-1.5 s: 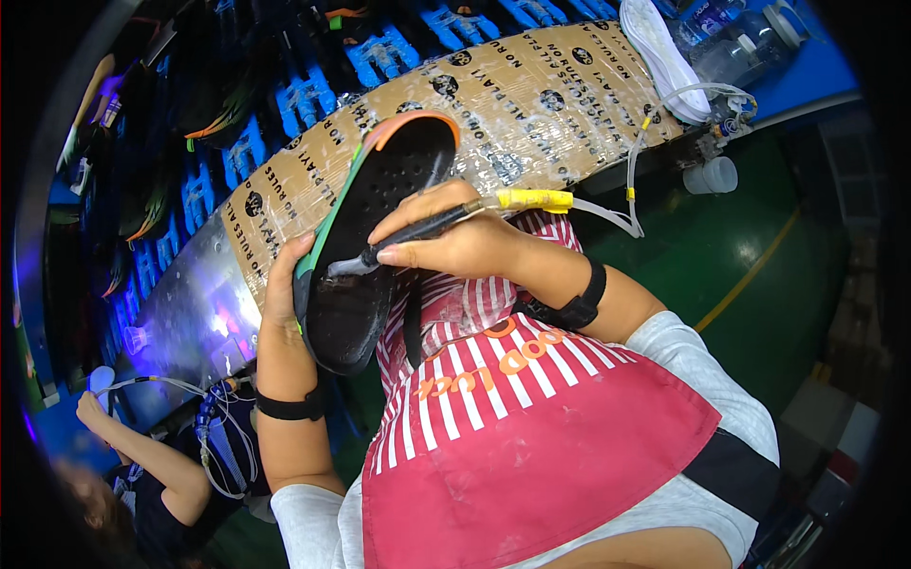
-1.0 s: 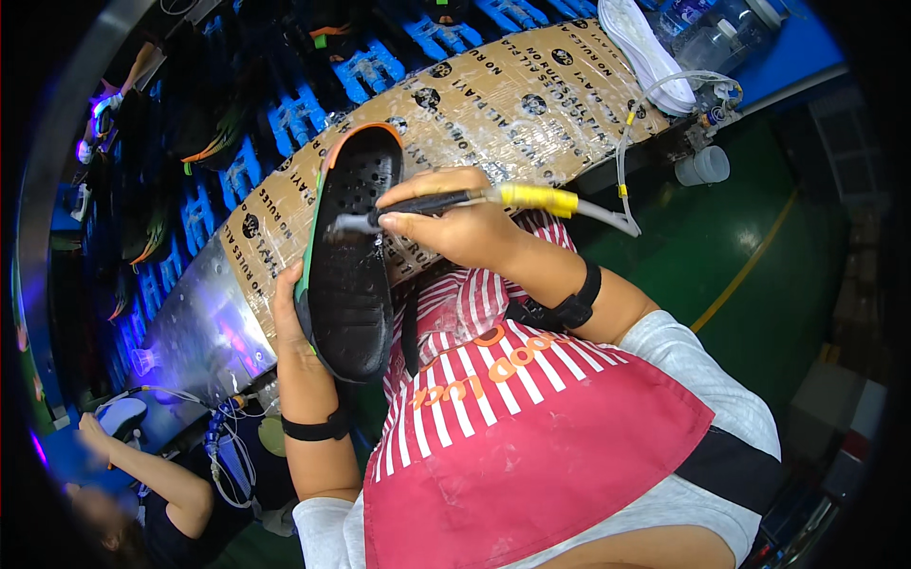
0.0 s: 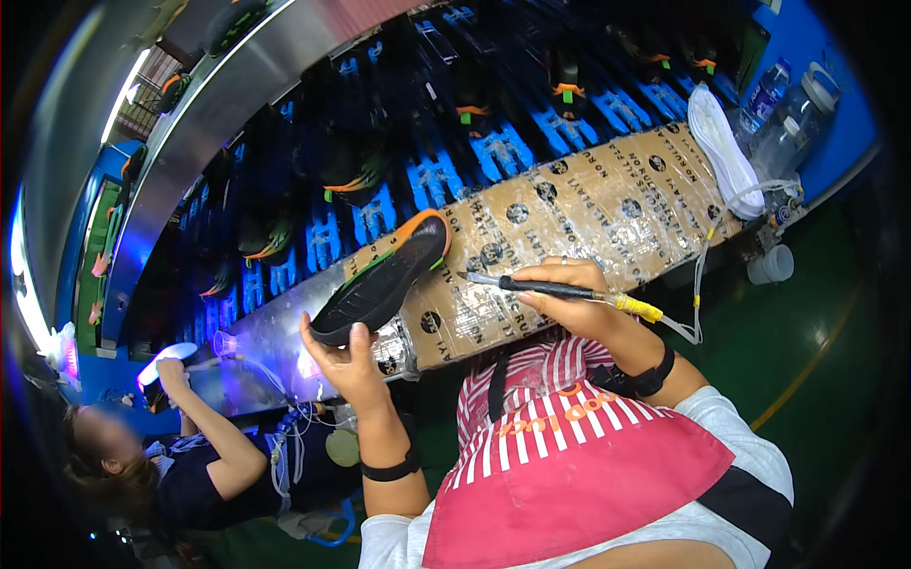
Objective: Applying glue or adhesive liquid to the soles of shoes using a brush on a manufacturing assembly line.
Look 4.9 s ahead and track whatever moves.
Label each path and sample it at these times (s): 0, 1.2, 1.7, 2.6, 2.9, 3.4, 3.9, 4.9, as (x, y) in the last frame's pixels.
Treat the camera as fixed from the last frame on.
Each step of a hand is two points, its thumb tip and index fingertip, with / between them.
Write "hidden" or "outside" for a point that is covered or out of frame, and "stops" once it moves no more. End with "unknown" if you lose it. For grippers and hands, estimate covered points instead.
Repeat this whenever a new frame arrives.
glue brush with black handle and yellow tape: (548, 287) (570, 259) (577, 255) (578, 247) (585, 247) (628, 237) (663, 210) (565, 314)
black sole with orange and green trim: (382, 282) (125, 158) hidden hidden hidden hidden hidden hidden
black shoe upper with white bottom: (353, 168) (353, 168) (353, 168) (347, 165) (344, 172) (374, 166) (430, 171) (435, 262)
left hand: (358, 329)/(303, 316) (120, 205)/(106, 209) (297, 200)/(290, 188) (345, 194)/(319, 182) (340, 155)/(312, 139) (354, 157)/(326, 156) (411, 191)/(400, 156) (418, 290)/(454, 268)
right hand: (523, 300)/(517, 279) (547, 268)/(540, 249) (561, 253)/(542, 240) (570, 236)/(549, 235) (577, 238)/(557, 237) (615, 229)/(596, 222) (654, 212)/(628, 186) (540, 304)/(530, 270)

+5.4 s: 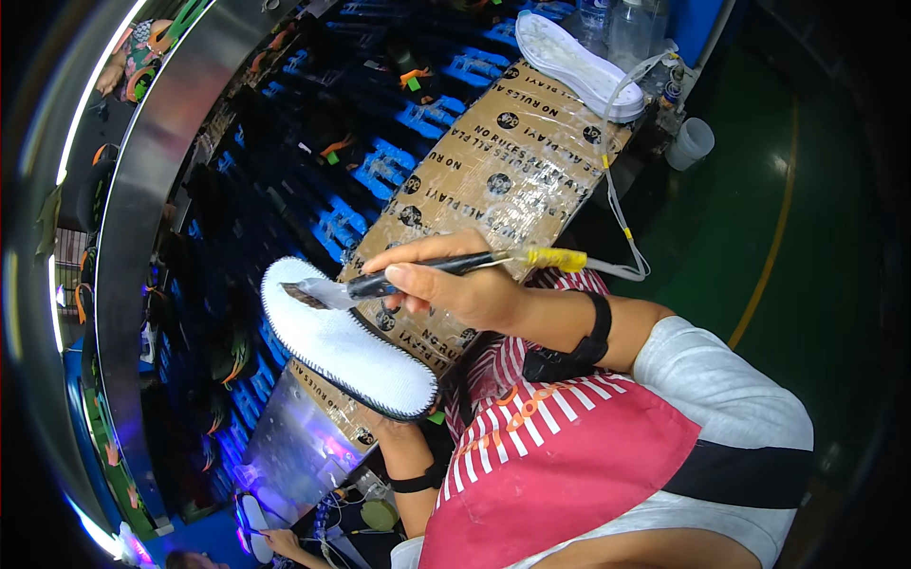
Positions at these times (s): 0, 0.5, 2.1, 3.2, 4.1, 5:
glue brush with black handle and yellow tape: (420, 272) (421, 350) (441, 305) (482, 278) (525, 260) (418, 308)
black shoe upper with white bottom: (346, 341) (337, 347) (342, 368) (267, 344) (267, 223) (270, 227)
left hand: (355, 324)/(317, 302) (347, 363)/(362, 334) (335, 406)/(340, 364) (251, 381)/(254, 360) (261, 223)/(230, 226) (117, 430)/(106, 454)
right hand: (394, 274)/(371, 270) (392, 353)/(377, 333) (414, 327)/(390, 318) (457, 276)/(447, 287) (510, 252)/(493, 252) (408, 316)/(402, 304)

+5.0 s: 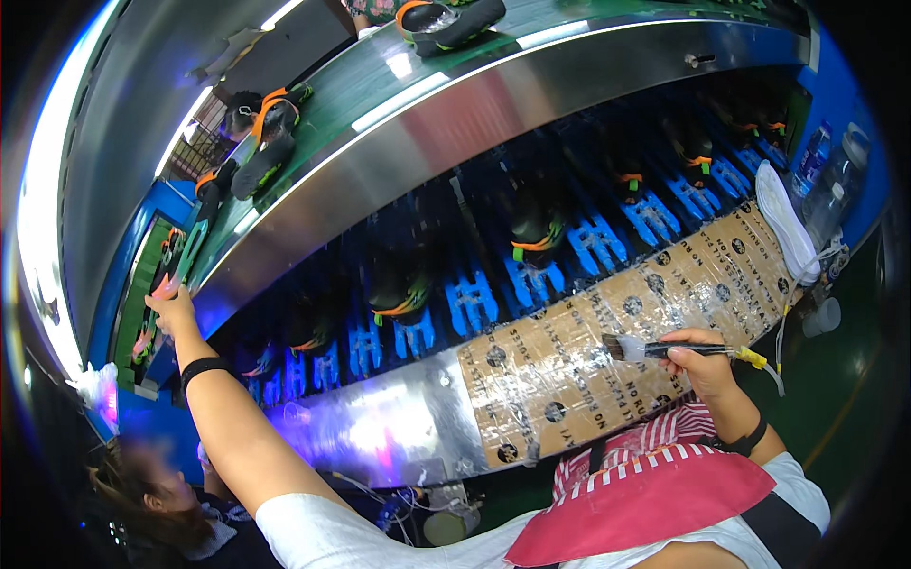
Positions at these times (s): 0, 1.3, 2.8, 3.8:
glue brush with black handle and yellow tape: (680, 349) (712, 331) (694, 393) (661, 432)
black sole with orange and green trim: (182, 259) (236, 306) (586, 392) (580, 390)
left hand: (181, 285)/(146, 296) (257, 429)/(250, 396) (580, 405)/(607, 386) (575, 415)/(603, 394)
right hand: (672, 352)/(663, 341) (710, 329)/(697, 320) (674, 401)/(672, 384) (644, 425)/(648, 408)

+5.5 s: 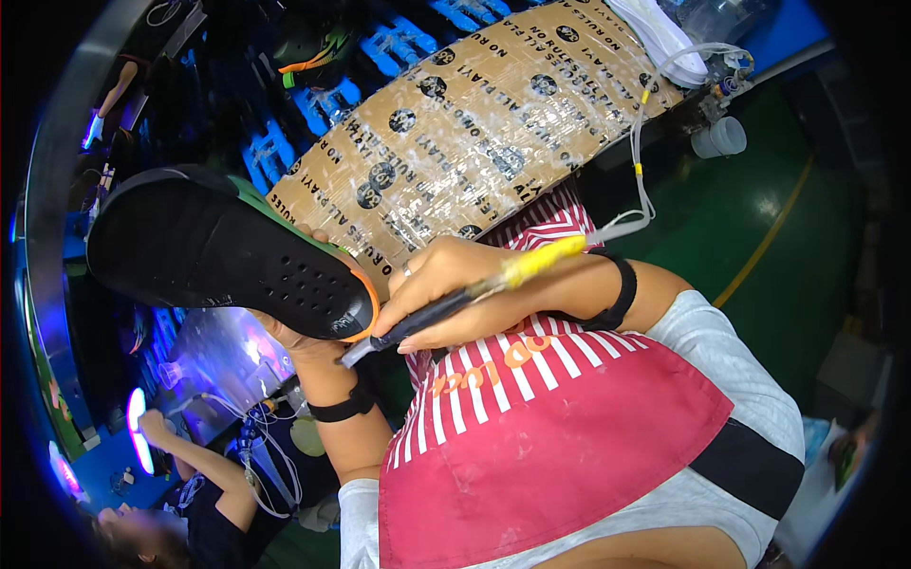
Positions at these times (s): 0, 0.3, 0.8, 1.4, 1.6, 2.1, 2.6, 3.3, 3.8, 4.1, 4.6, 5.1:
glue brush with black handle and yellow tape: (434, 313) (444, 315) (439, 309) (460, 322) (449, 310) (470, 304) (477, 224) (481, 212) (434, 175) (375, 163) (366, 196) (366, 246)
black sole with orange and green trim: (228, 253) (231, 251) (316, 194) (393, 216) (394, 212) (380, 216) (320, 257) (356, 246) (352, 213) (376, 222) (368, 216) (350, 217)
left hand: (239, 309)/(279, 228) (246, 315)/(297, 228) (285, 263)/(319, 218) (334, 241)/(360, 219) (337, 236)/(364, 214) (329, 233)/(359, 218) (254, 287)/(285, 230) (314, 285)/(370, 234) (96, 79)/(139, 66) unknown
right hand: (409, 343)/(379, 332) (418, 347)/(388, 336) (421, 339)/(391, 330) (438, 336)/(412, 336) (430, 331)/(403, 326) (454, 326)/(424, 321) (461, 250)/(438, 226) (459, 235)/(437, 205) (378, 199)/(366, 168) (342, 159)/(342, 133) (346, 191)/(334, 157) (338, 239)/(320, 212)

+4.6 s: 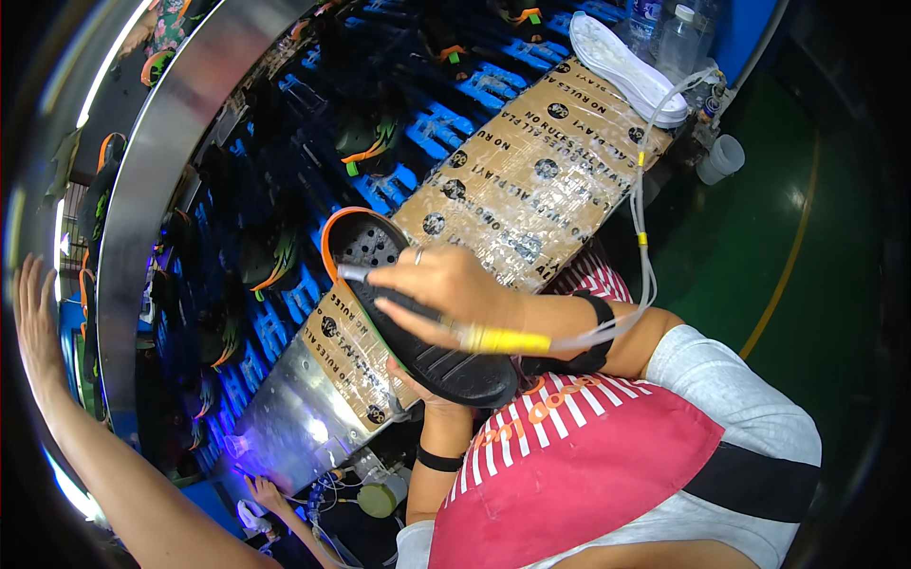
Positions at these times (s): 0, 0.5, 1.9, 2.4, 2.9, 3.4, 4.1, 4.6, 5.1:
glue brush with black handle and yellow tape: (410, 304) (414, 342) (436, 367) (452, 369) (457, 359) (471, 383) (493, 395) (491, 394) (503, 393)
black sole with orange and green trim: (413, 313) (398, 313) (319, 321) (302, 341) (280, 346) (298, 320) (417, 311) (425, 341) (419, 354)
left hand: (331, 308)/(333, 274) (411, 329)/(402, 301) (315, 380)/(334, 299) (311, 398)/(320, 311) (285, 416)/(298, 317) (281, 398)/(330, 309) (352, 328)/(382, 303) (379, 328)/(403, 325) (382, 367)/(389, 339)
right hand: (394, 302)/(381, 277) (393, 339)/(376, 320) (420, 385)/(397, 369) (436, 403)/(411, 386) (440, 394)/(413, 377) (459, 405)/(435, 399) (483, 403)/(456, 405) (483, 391)/(456, 397) (494, 387)/(463, 399)

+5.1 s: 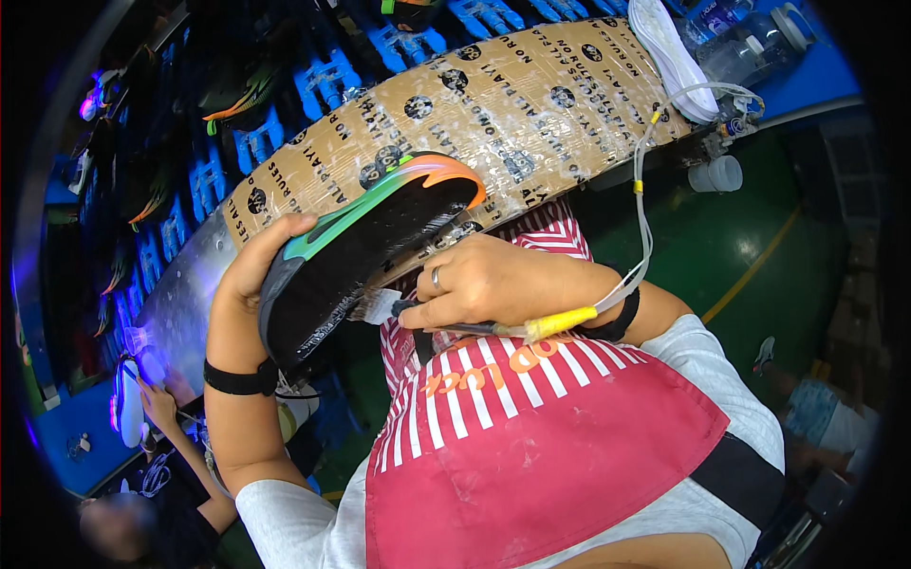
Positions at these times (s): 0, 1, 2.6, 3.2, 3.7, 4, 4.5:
glue brush with black handle and yellow tape: (458, 324) (500, 159) (528, 128) (527, 131) (542, 104) (521, 88) (457, 77)
black sole with orange and green trim: (363, 253) (377, 237) (280, 180) (269, 178) (238, 180) (130, 295) hidden
left hand: (314, 261)/(329, 226) (318, 234)/(376, 224) (301, 250)/(234, 260) (284, 247)/(227, 246) (229, 239)/(191, 243) (120, 390)/(102, 387) unknown
right hand: (447, 315)/(409, 322) (453, 178)/(445, 157) (507, 124)/(494, 115) (518, 119)/(505, 112) (521, 91)/(505, 86) (493, 77)/(477, 73) (432, 73)/(419, 71)

